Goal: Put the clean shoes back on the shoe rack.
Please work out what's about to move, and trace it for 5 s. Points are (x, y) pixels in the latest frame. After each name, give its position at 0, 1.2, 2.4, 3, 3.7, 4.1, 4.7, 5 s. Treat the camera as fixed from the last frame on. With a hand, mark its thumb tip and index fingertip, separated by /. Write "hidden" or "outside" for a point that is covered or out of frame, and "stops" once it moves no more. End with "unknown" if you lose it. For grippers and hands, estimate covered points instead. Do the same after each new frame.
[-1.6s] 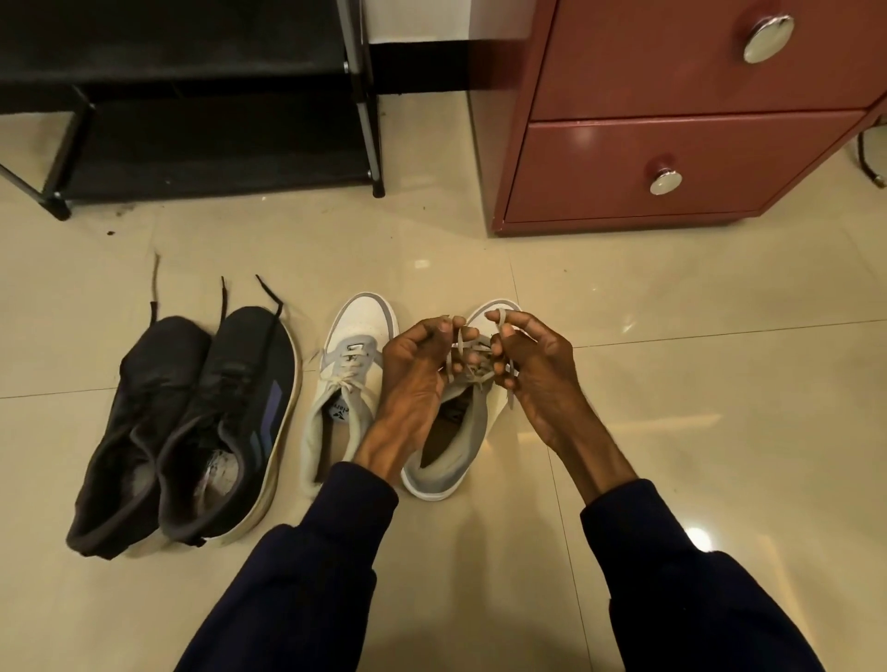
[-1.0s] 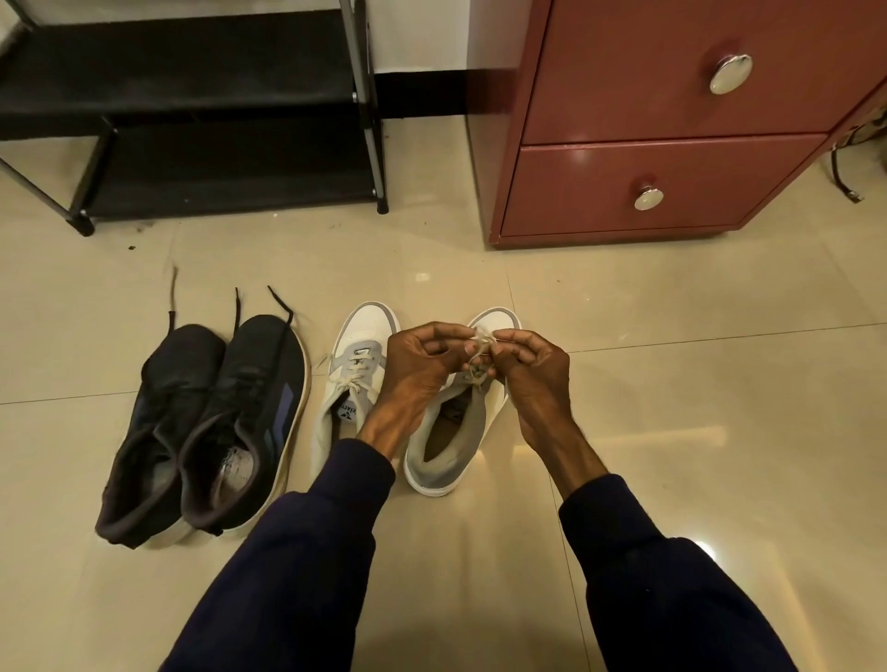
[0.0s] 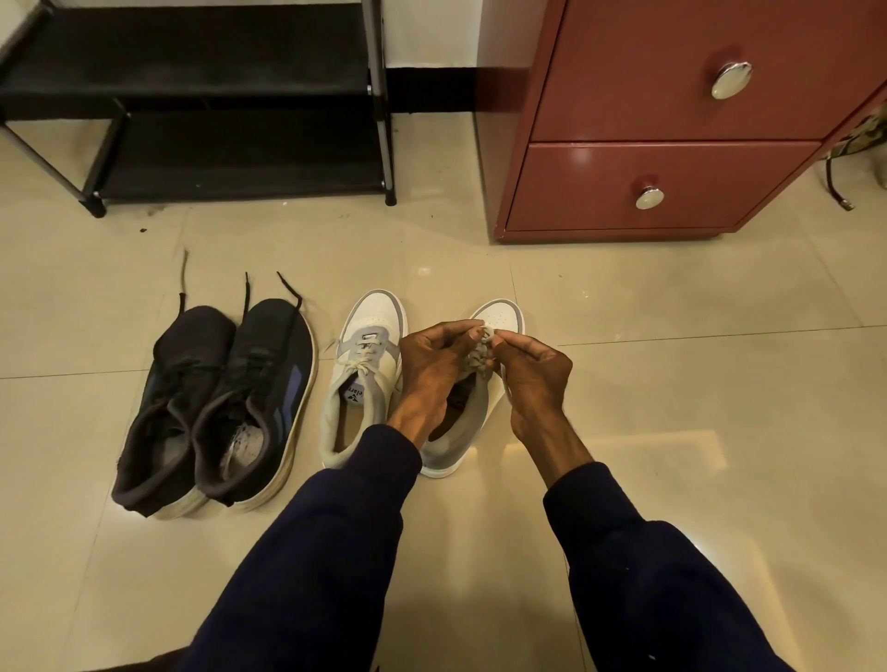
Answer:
white and grey sneaker: (363, 377) (363, 377) (363, 377) (363, 377) (363, 377) (363, 377) (350, 391) (347, 392)
left hand: (480, 336)/(478, 329) (483, 342)/(466, 328) (483, 334)/(472, 350) (462, 329)/(450, 342) (442, 397)/(449, 404) (347, 362)/(360, 341) (335, 361)/(337, 369) (337, 344)/(345, 369)
right hand: (492, 340)/(497, 333) (487, 343)/(495, 335) (480, 354)/(489, 340) (508, 372)/(513, 368) (490, 396)/(517, 374) (452, 363)/(438, 353) (387, 384)/(379, 393) (387, 376)/(392, 388)

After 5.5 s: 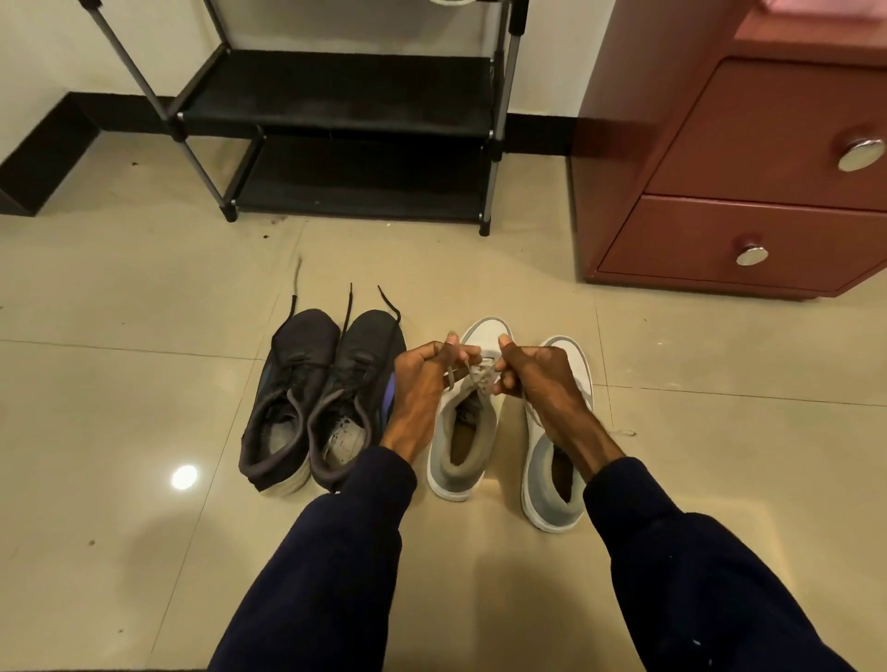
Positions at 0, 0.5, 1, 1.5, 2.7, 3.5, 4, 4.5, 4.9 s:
white and grey sneaker: (557, 432) (557, 432) (557, 432) (557, 432) (557, 432) (557, 432) (561, 428) (564, 411) (528, 369)
white and grey sneaker: (468, 409) (472, 400) (474, 402) (472, 403) (470, 405) (473, 405) (479, 406) (477, 393) (445, 324)
left hand: (455, 338)/(469, 360) (473, 346)/(482, 342) (479, 354)/(476, 345) (485, 357)/(473, 334) (477, 355)/(474, 358) (441, 355)/(442, 372) (493, 479)/(465, 445) (485, 441)/(469, 421) (450, 382)/(429, 383)
right hand: (502, 338)/(492, 368) (507, 342)/(486, 344) (503, 346)/(506, 345) (496, 350)/(507, 343) (495, 359)/(494, 353) (526, 395)/(529, 400) (549, 503)/(560, 451) (553, 535)/(548, 497) (558, 465)/(551, 404)

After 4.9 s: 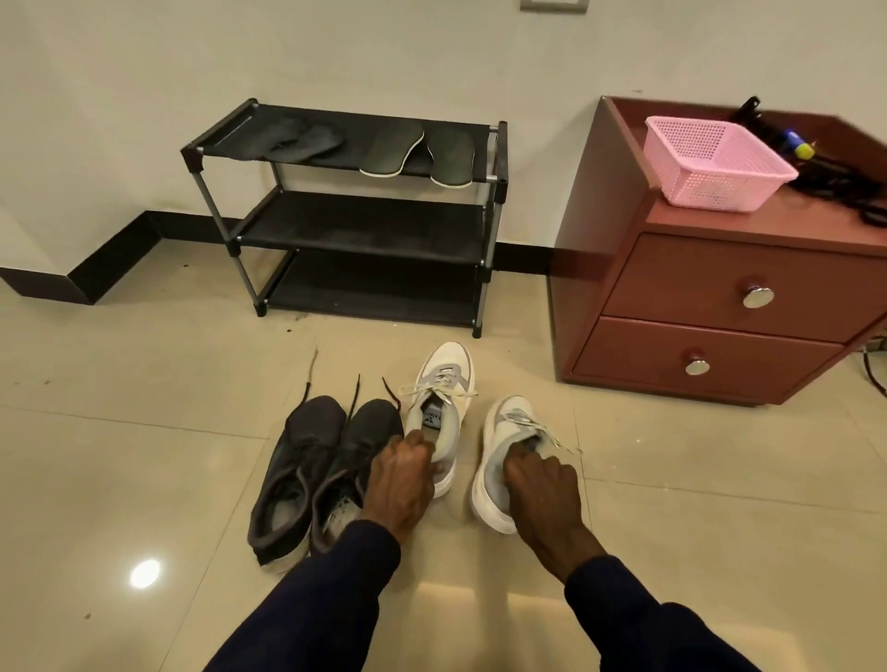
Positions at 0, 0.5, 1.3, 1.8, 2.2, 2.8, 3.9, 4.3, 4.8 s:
white and grey sneaker: (509, 457) (455, 293) (438, 220) (443, 208) (444, 222) stops
white and grey sneaker: (438, 414) (379, 295) (403, 225) (393, 214) stops
black sneaker with blue patch: (355, 468) (355, 468) (355, 468) (355, 468) (355, 468) (348, 472) (378, 440) (393, 445) (395, 449)
left hand: (441, 466)/(423, 466) (395, 333)/(380, 328) (394, 212)/(387, 211) (387, 244)/(373, 225) (315, 377)/(329, 373) (345, 469)/(354, 464) (373, 401)/(386, 421) (377, 396)/(391, 405) (384, 409)/(395, 408)
right hand: (533, 545)/(526, 488) (476, 378)/(466, 328) (445, 225)/(437, 204) (434, 253)/(423, 225) (399, 371)/(390, 373) (375, 470)/(377, 471) (425, 390)/(417, 406) (426, 393)/(413, 401) (416, 408)/(405, 399)

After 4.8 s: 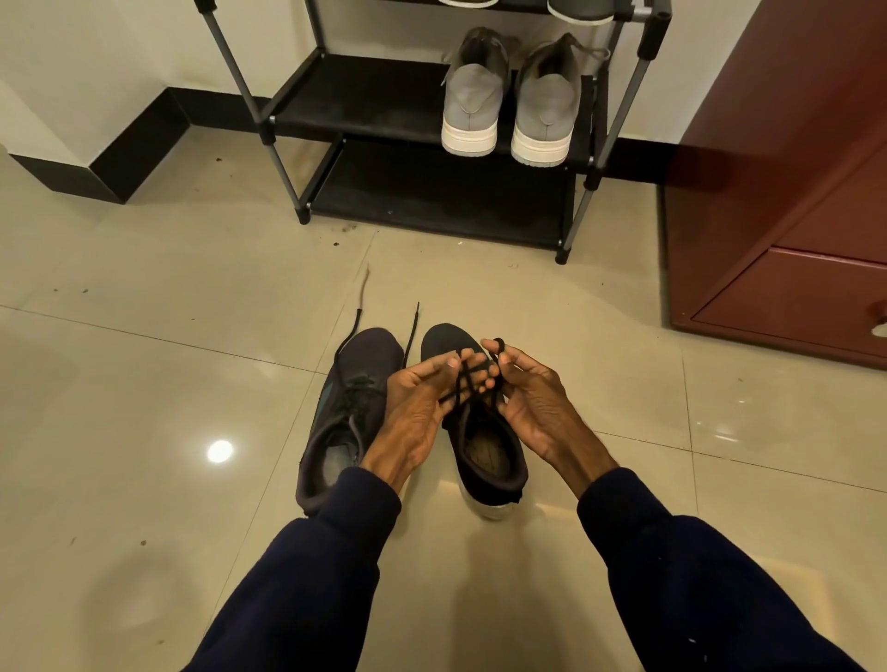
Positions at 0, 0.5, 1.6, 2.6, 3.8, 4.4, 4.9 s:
black sneaker with blue patch: (349, 418) (349, 418) (349, 418) (349, 418) (349, 418) (340, 424) (325, 433)
left hand: (457, 361)/(469, 359) (469, 360)/(478, 362) (467, 369)/(459, 365) (463, 369)/(457, 387) (319, 388)/(337, 371) (335, 395)/(339, 391) (323, 361)/(326, 388)
right hand: (498, 361)/(483, 348) (501, 372)/(499, 367) (479, 375)/(466, 360) (475, 385)/(473, 386) (424, 371)/(411, 369) (384, 383)/(384, 392) (374, 344)/(383, 375)

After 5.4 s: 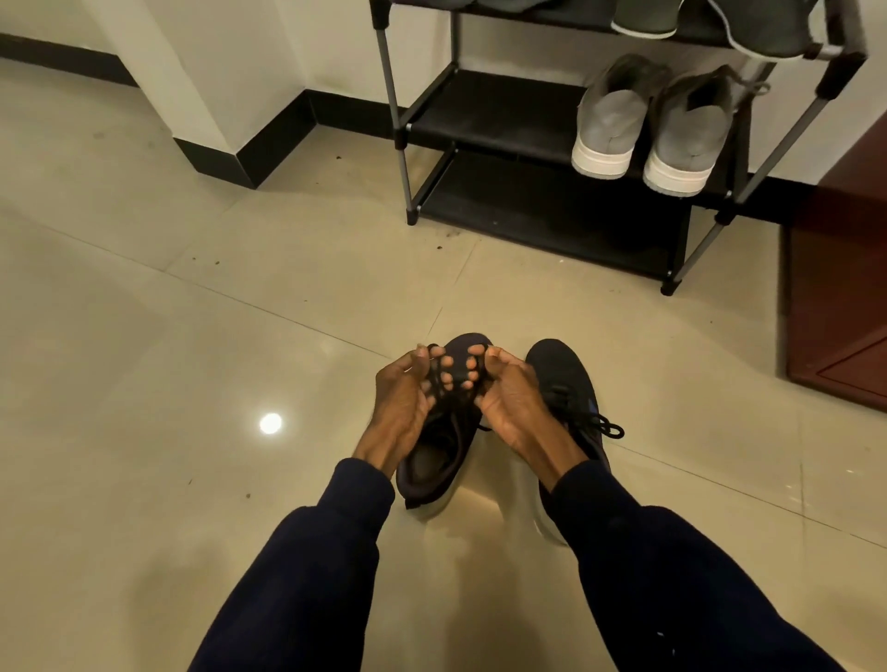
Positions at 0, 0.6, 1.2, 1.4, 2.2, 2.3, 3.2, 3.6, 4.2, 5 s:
black sneaker with blue patch: (570, 432) (570, 432) (570, 432) (570, 432) (570, 432) (570, 432) (570, 432) (563, 441) (555, 401) (554, 262)
black sneaker with blue patch: (443, 423) (443, 425) (442, 425) (442, 426) (441, 425) (440, 425) (445, 427) (450, 432) (456, 395) (442, 204)
left hand: (429, 352)/(446, 357) (450, 365)/(445, 358) (452, 366)/(448, 354) (455, 365)/(451, 362) (458, 355)/(452, 368) (457, 358)/(451, 374) (415, 369)/(414, 381) (470, 443)/(431, 441) (465, 466)/(464, 442) (449, 277)/(441, 266)
right hand: (481, 357)/(466, 355) (467, 359)/(471, 358) (466, 368)/(476, 352) (465, 370)/(461, 356) (460, 375)/(464, 359) (458, 381)/(459, 366) (500, 394)/(501, 397) (529, 458)/(558, 432) (562, 491)/(565, 462) (558, 304)/(562, 281)

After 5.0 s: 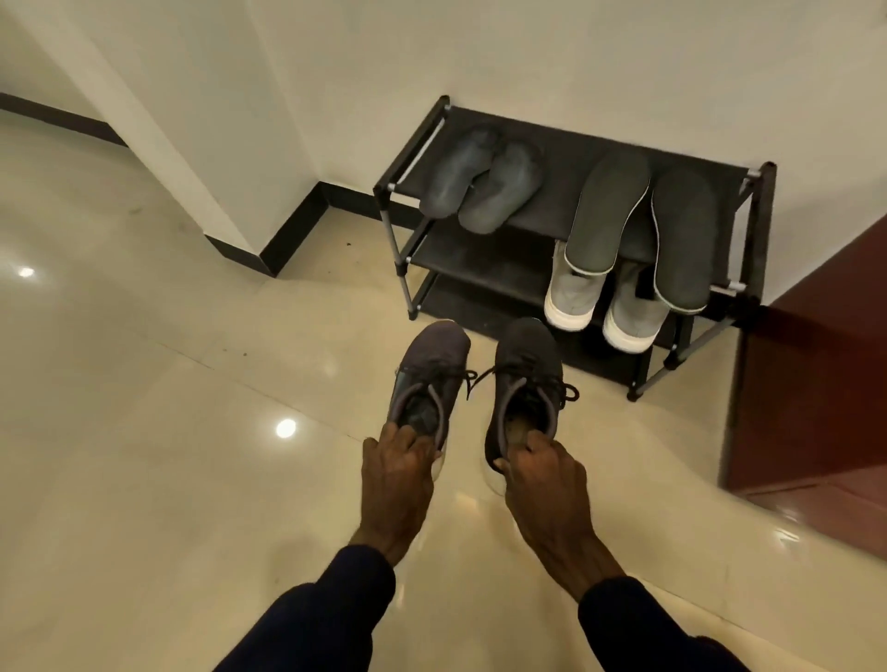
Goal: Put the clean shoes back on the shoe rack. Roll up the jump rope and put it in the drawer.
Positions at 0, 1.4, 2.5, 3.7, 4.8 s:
black sneaker with blue patch: (527, 399) (494, 299) (431, 289) stops
black sneaker with blue patch: (428, 394) (429, 246) hidden hidden hidden
left hand: (433, 455)/(426, 452) (446, 279)/(443, 246) outside outside outside
right hand: (515, 485)/(517, 470) (479, 284)/(497, 261) outside outside outside

